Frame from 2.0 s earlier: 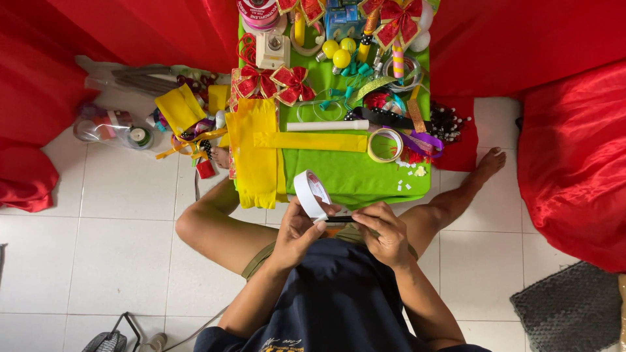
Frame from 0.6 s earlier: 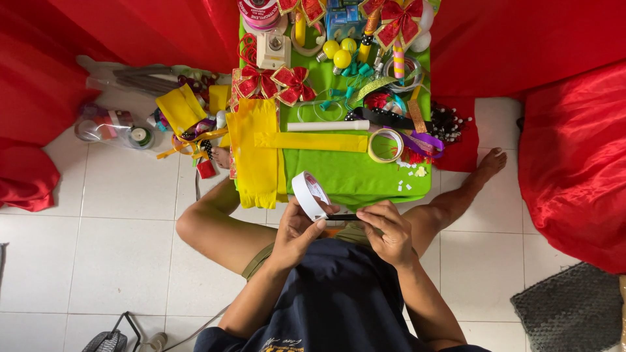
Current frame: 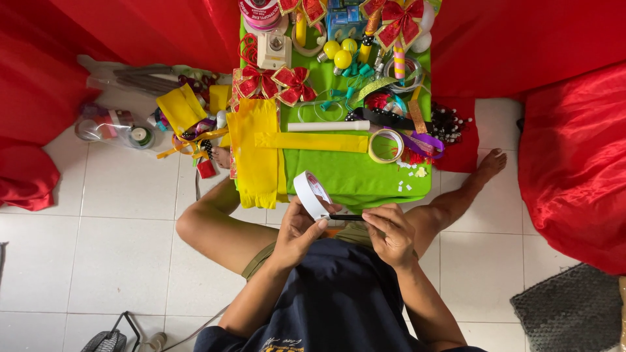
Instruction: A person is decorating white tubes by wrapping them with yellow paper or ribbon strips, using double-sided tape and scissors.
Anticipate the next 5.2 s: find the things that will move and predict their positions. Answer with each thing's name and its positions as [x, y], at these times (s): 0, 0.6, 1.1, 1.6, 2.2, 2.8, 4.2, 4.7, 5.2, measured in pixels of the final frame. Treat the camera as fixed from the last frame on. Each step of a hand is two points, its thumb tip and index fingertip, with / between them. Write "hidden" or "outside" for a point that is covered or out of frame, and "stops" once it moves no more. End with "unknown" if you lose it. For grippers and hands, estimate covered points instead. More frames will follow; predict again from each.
white double-sided tape roll: [312, 196] [300, 181] [318, 174] [365, 190] [399, 183] stops
black craft knife: [351, 217] [374, 181] [371, 169] stops
yellow wrapping strip: [311, 141] [311, 141] [311, 141] [311, 141] [311, 141] [311, 141] [316, 142] [315, 156] [313, 158]
small piece of white tape: hidden hidden hidden [371, 201] [326, 169] [342, 203] [357, 194] [351, 197] [326, 173]
left hand: [327, 223]/[322, 203] [322, 203]/[307, 176] [339, 194]/[324, 170] [374, 211]/[376, 197] [329, 172]/[321, 160] [338, 211]/[329, 181] [295, 147]/[295, 129] [292, 166]/[299, 150] [295, 175]/[298, 160]
right hand: [366, 218]/[361, 213] [380, 188]/[380, 179] [376, 185]/[377, 175] [377, 188]/[376, 173] [415, 182]/[418, 176] [354, 210]/[352, 201] [364, 192]/[360, 187] [358, 193]/[356, 188] [331, 172]/[332, 166]

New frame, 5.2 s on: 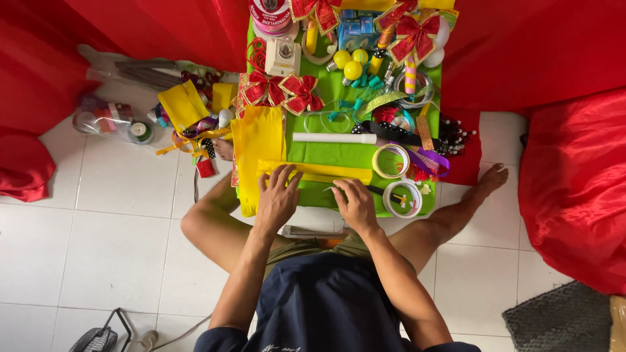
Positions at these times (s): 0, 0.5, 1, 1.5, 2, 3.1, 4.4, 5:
yellow wrapping strip: [315, 171] [316, 174] [312, 176] [313, 187] [309, 183] stops
small piece of white tape: [329, 189] [329, 198] [341, 196] [340, 187] [327, 179] [316, 182] hidden hidden
left hand: [297, 188]/[301, 174] [301, 173]/[303, 167] [298, 189]/[297, 175] [307, 205]/[300, 196] [308, 198]/[299, 184] stops
right hand: [333, 188]/[334, 182] [332, 198]/[331, 193] [348, 195]/[348, 188] [347, 189]/[350, 181] [331, 182]/[332, 173] [315, 188]/[314, 175] [312, 192]/[315, 169] [312, 191]/[314, 169]

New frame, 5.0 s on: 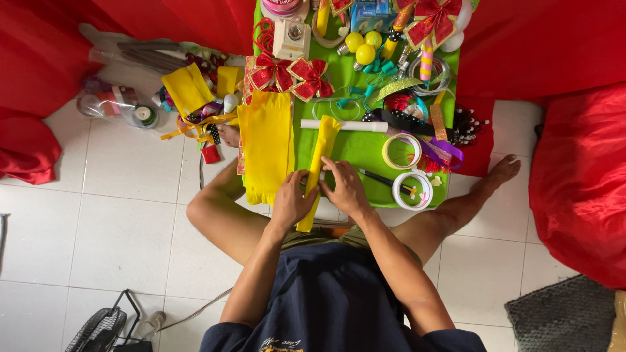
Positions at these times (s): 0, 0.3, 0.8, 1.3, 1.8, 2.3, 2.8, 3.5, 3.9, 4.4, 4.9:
right hand: [319, 181]/[322, 158] [319, 180]/[322, 158] [320, 179]/[322, 159] [326, 178]/[325, 161] [336, 172]/[339, 153] [329, 177]/[329, 163] [323, 181]/[322, 164] [321, 182]/[323, 162] [321, 185]/[323, 162] [324, 203]/[320, 178] [322, 205]/[315, 184]

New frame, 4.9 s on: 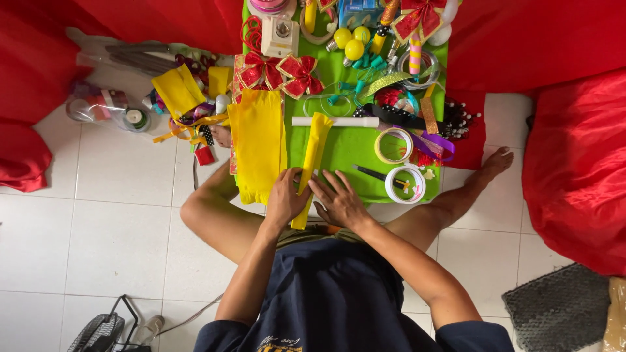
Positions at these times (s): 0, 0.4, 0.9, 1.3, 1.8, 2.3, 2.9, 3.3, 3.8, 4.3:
yellow wrapping strip: [310, 168] [309, 168] [309, 167] [309, 168] [310, 168] [310, 167] [310, 167] [313, 173] [318, 159] [315, 152]
left hand: [310, 184]/[301, 171] [310, 184]/[300, 170] [310, 183]/[300, 171] [311, 184]/[301, 171] [310, 183]/[301, 172] [311, 184]/[301, 172] [310, 184]/[301, 171] [309, 190]/[301, 177] [301, 165]/[307, 155] [298, 189]/[298, 180]
right hand: [315, 202]/[307, 181] [317, 194]/[317, 170] [315, 193]/[317, 168] [310, 199]/[312, 173] [312, 197]/[312, 175] [315, 195]/[313, 175] [313, 192]/[314, 171] [349, 181]/[349, 160] [333, 186]/[327, 180] [321, 161]/[320, 154]

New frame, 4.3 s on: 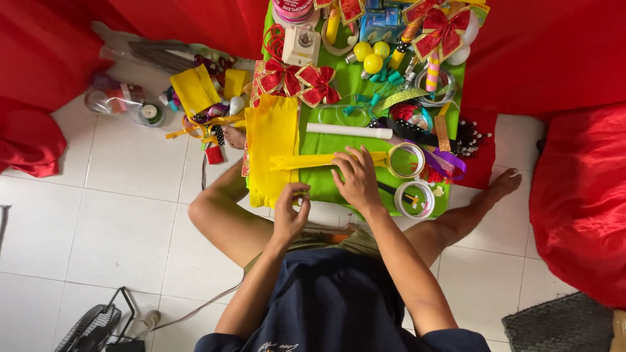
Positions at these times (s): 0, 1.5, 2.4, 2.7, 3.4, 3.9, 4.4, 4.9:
small piece of white tape: hidden hidden hidden [325, 168] [343, 158] [429, 175] hidden hidden
left hand: [308, 196]/[310, 187] [320, 168]/[325, 177] [320, 169]/[325, 178] [320, 170]/[325, 178] [320, 170]/[324, 179] [329, 196]/[337, 196] [309, 143]/[312, 137] [307, 145]/[308, 147]
right hand: [333, 170]/[333, 163] [327, 169]/[326, 167] [326, 164]/[328, 167] [331, 163]/[333, 165] [346, 159]/[348, 159] [438, 181]/[434, 180] [448, 191]/[448, 185] [398, 180]/[396, 174]

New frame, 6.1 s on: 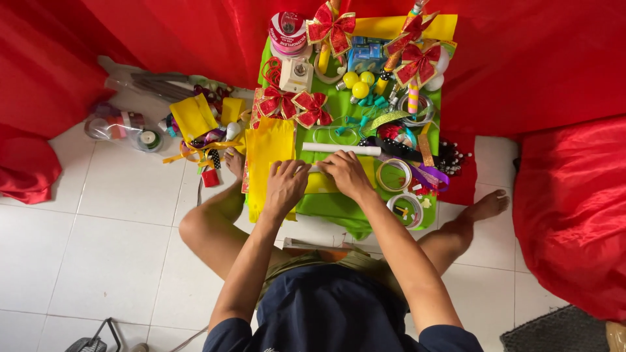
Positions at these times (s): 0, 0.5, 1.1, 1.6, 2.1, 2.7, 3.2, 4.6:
left hand: [306, 172]/[310, 168] [310, 175]/[311, 176] [308, 179]/[312, 179] [312, 183]/[313, 177] [312, 185]/[314, 177] [313, 188]/[314, 179] [317, 186]/[313, 184] [317, 196]/[320, 188]
right hand: [323, 171]/[321, 169] [329, 174]/[326, 173] [331, 175]/[328, 170] [332, 182]/[332, 173] [338, 183]/[333, 172] [339, 183]/[334, 178] [336, 186]/[337, 182] [333, 192]/[332, 188]

